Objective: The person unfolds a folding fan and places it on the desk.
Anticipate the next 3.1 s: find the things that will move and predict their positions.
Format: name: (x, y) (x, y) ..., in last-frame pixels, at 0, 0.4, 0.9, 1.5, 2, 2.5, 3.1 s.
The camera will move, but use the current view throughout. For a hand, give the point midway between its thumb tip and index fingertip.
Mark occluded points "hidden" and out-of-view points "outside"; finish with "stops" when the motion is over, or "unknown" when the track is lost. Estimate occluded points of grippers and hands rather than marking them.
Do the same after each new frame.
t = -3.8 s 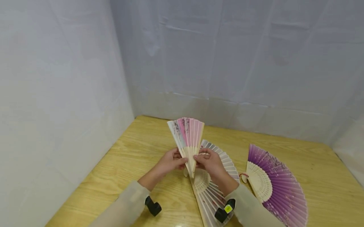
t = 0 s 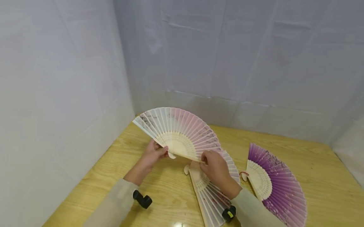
pink and white folding fan: (177, 131) (171, 131) (165, 131) (163, 139) (161, 147) (159, 156) (158, 162)
left hand: (162, 141) (155, 140) (144, 136) (140, 136) (140, 139) (140, 143) (139, 148)
right hand: (198, 161) (199, 164) (191, 172) (168, 187) (150, 196) (135, 201) (133, 203)

